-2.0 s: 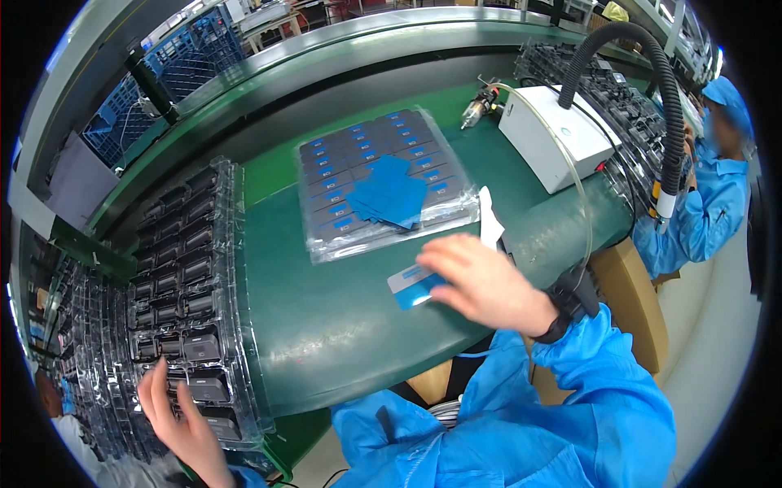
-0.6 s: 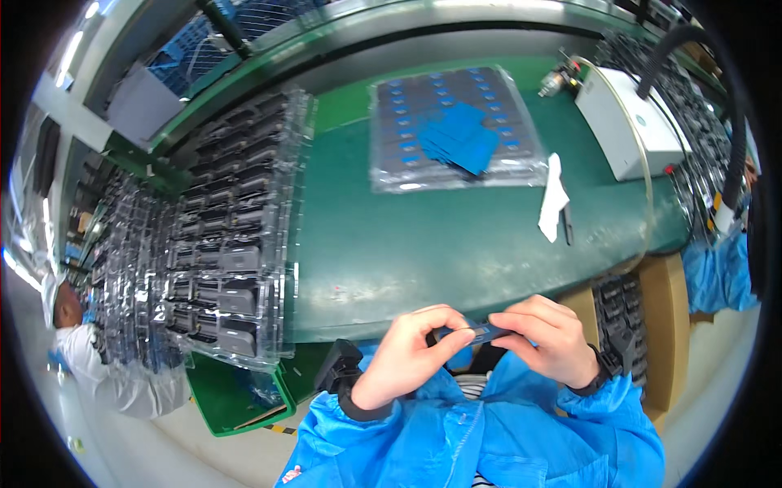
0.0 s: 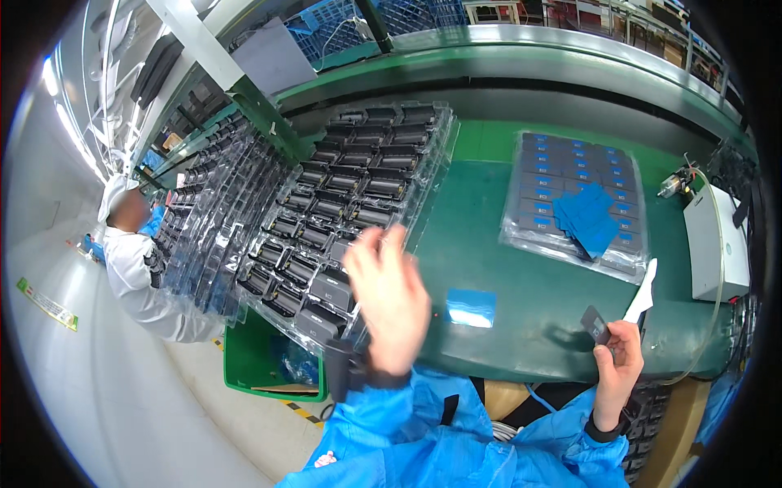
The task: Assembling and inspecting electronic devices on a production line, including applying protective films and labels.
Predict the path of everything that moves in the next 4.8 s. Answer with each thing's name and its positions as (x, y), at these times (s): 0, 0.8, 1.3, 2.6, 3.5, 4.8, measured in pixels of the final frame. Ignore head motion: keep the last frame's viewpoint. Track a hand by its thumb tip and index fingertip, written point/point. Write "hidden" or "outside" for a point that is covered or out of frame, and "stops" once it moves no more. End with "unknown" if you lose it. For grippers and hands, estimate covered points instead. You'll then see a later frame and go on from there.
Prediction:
dark gray device housing: (373, 216) (649, 365) (711, 380) (505, 367) (506, 373) (518, 367)
thin gray faceplate label: (595, 325) (573, 465) (608, 481) hidden (507, 380) (517, 372)
left hand: (405, 263)/(399, 229) (656, 346)/(657, 352) (717, 357)/(715, 375) (491, 340)/(514, 348) (492, 336)/(516, 354) (510, 389)/(515, 356)
right hand: (595, 351)/(607, 331) (579, 468)/(606, 440) (608, 486)/(632, 462) (608, 429)/(624, 397) (524, 400)/(535, 372) (543, 367)/(539, 385)

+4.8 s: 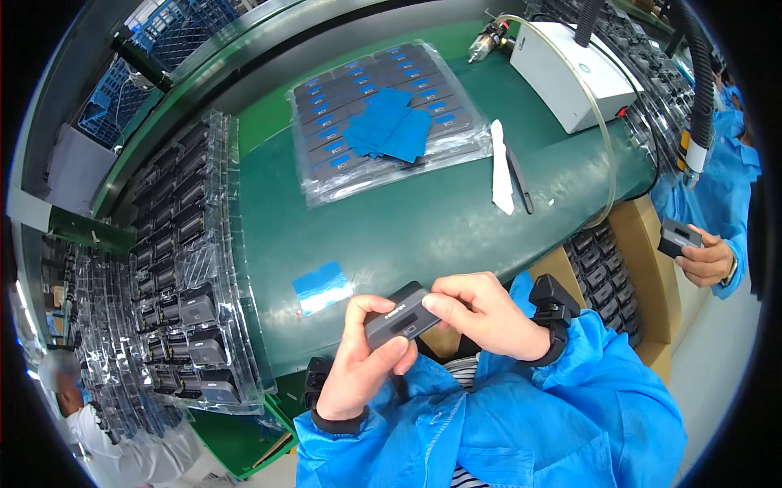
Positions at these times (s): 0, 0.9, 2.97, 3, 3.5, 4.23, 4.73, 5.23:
dark gray device housing: (402, 315) (397, 309) (384, 305) (379, 308) (382, 312) (392, 316) (399, 319) (168, 288)
thin gray faceplate label: (404, 321) (397, 314) (385, 309) (381, 312) (384, 317) (397, 325) (407, 331) (170, 293)
left hand: (407, 342)/(391, 307) (363, 305)/(384, 291) (380, 338)/(361, 290) (374, 339)/(355, 293) (383, 336)/(354, 291) (364, 314)/(367, 287) (376, 352)/(347, 319) (150, 309)/(151, 306)
right hand: (427, 301)/(442, 316) (424, 317)/(427, 320) (420, 288)/(406, 302) (418, 288)/(402, 303) (410, 308)/(410, 307) (415, 296)/(413, 301) (432, 323)/(424, 315) (439, 276)/(426, 263)

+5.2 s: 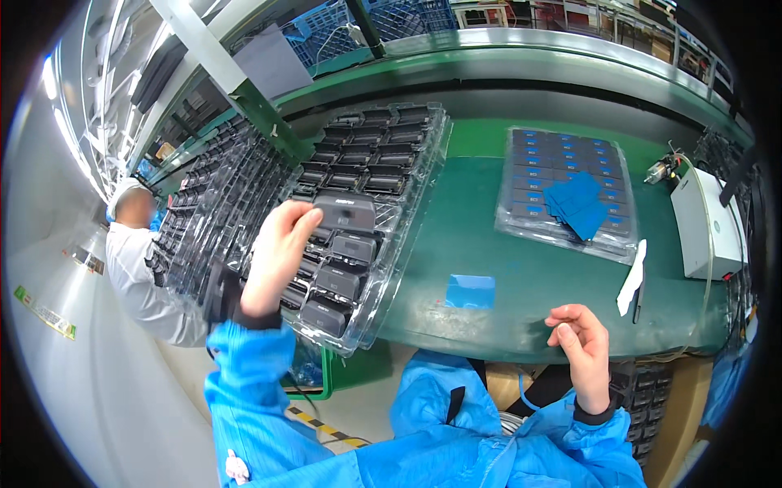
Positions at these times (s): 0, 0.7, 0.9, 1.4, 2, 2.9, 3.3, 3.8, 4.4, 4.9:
dark gray device housing: (345, 212) (357, 213) (359, 213) (366, 213) stops
dark gray device housing: (384, 183) (384, 183) (384, 183) (384, 183) (384, 183) (384, 183) (384, 183) (384, 183) (380, 161) (643, 299)
thin gray faceplate label: (345, 217) (357, 216) (359, 215) (366, 215) stops
thin gray faceplate label: hidden hidden hidden hidden (588, 175) (547, 361) (556, 361) (603, 341) (596, 342) (643, 374)
thin gray faceplate label: hidden hidden hidden hidden (592, 189) (566, 281) (545, 329) (562, 295) stops
blue backing film: hidden hidden hidden hidden (591, 183) (538, 370) (549, 338) (564, 307) stops
left hand: (317, 216)/(314, 215) (345, 225)/(335, 220) (393, 243)/(384, 228) (487, 362)/(491, 342) (539, 371)/(545, 357) (544, 358)/(541, 360) (559, 314)/(552, 322) (484, 196)/(483, 170) (363, 157)/(362, 154) (655, 310)/(653, 289)
right hand: (562, 327)/(556, 314) (592, 260)/(590, 242) (620, 223)/(618, 194) (586, 203)/(587, 182) (607, 189)/(607, 180) (551, 379)/(555, 347) (573, 374)/(578, 366) (620, 354)/(625, 350) (616, 358)/(619, 353) (653, 390)/(662, 382)

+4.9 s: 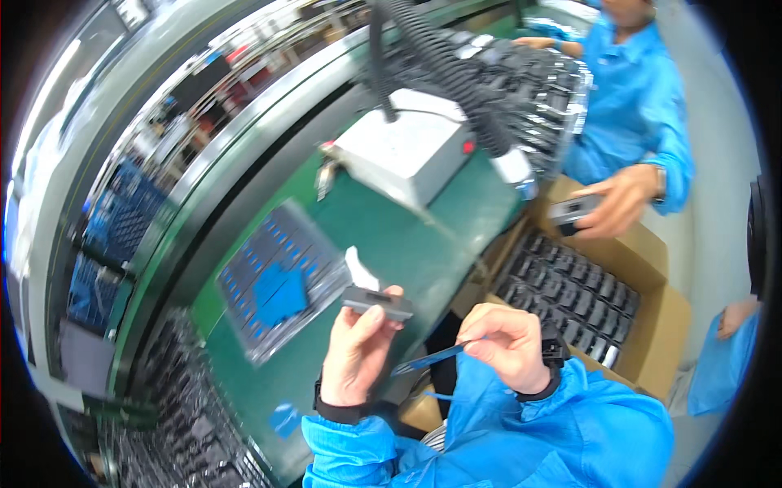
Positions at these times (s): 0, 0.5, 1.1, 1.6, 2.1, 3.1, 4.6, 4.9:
dark gray device housing: (376, 304) (511, 233) (537, 216) (335, 418) (315, 431) (344, 420) (331, 422) (325, 428)
thin gray faceplate label: (430, 359) (533, 324) (547, 329) (444, 370) (387, 382) (338, 430) (325, 433) (321, 433)
left hand: (383, 309)/(379, 284) (525, 241)/(503, 218) (546, 233)/(521, 204) (354, 431)/(320, 403) (326, 443)/(300, 419) (359, 433)/(318, 410) (346, 429)/(321, 422) (311, 434)/(314, 421)
right hand: (465, 349)/(464, 338) (546, 325)/(548, 315) (568, 328)/(566, 322) (469, 367)/(468, 353) (397, 386)/(399, 372) (361, 412)/(361, 408) (330, 417)/(357, 420) (337, 413)/(351, 424)

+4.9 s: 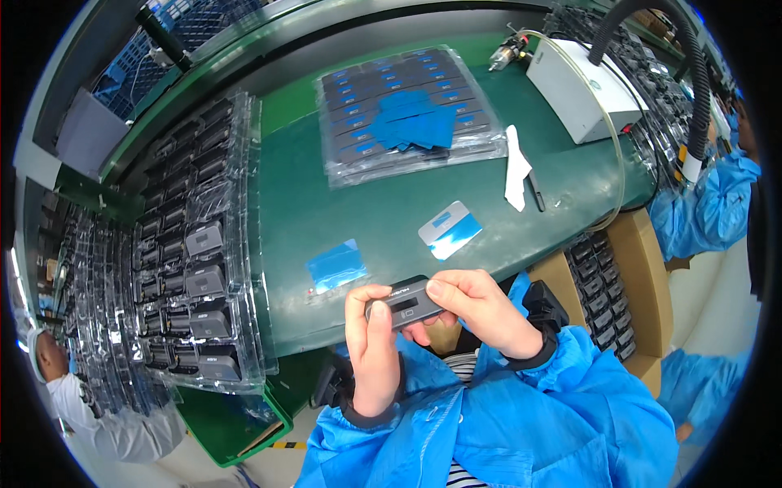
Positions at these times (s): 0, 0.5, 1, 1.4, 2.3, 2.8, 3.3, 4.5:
dark gray device housing: (407, 303) (416, 292) (410, 293) (401, 293) (216, 259) (208, 199) stops
thin gray faceplate label: (408, 307) (418, 297) (412, 297) (403, 298) (222, 271) (209, 200) stops
thin gray faceplate label: (444, 221) (444, 221) (444, 221) (444, 221) (444, 221) (444, 221) (447, 227) (446, 279)
blue backing film: (452, 233) (452, 233) (452, 233) (452, 233) (452, 233) (452, 233) (451, 241) (428, 305)
left hand: (382, 304)/(388, 288) (376, 300)/(390, 280) (405, 316)/(388, 279) (387, 315)/(383, 279) (191, 275)/(197, 268) (192, 195)/(193, 206) (249, 268)/(246, 236) (422, 291)/(423, 293)
right hand: (430, 288)/(428, 309) (449, 277)/(433, 294) (432, 286)/(420, 285) (428, 291)/(410, 292) (447, 264)/(435, 236) (507, 229)/(503, 220) (456, 250)/(454, 215) (475, 279)/(468, 239)

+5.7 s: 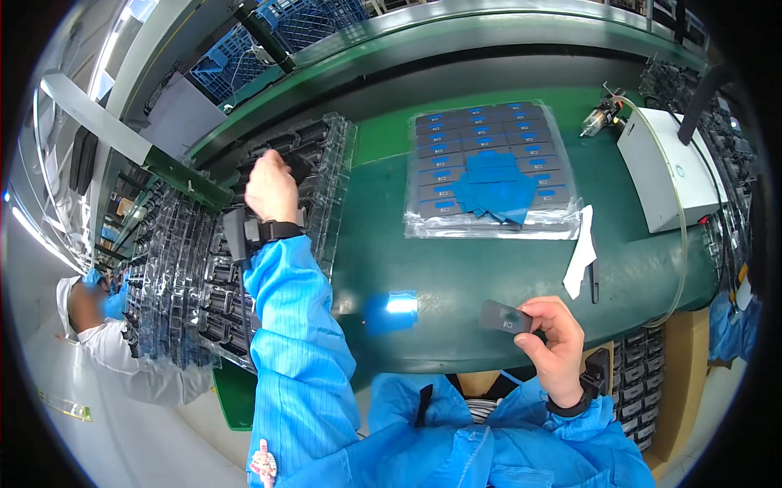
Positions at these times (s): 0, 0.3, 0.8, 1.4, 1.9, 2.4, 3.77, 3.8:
dark gray device housing: (291, 168) (334, 222) (487, 348) (479, 340) (478, 340) (476, 343) (483, 351) (483, 351)
thin gray faceplate label: (507, 318) (525, 321) (551, 326) (552, 315) (554, 316) (557, 316) (483, 358) (483, 358)
left hand: (284, 168)/(278, 167) (319, 216)/(312, 188) (474, 377)/(473, 325) (468, 371)/(470, 317) (468, 370)/(470, 318) (466, 371)/(469, 318) (472, 380)/(480, 329) (471, 379)/(479, 329)
right hand: (513, 339)/(523, 312) (528, 345)/(539, 316) (549, 352)/(559, 324) (555, 342)/(560, 313) unknown

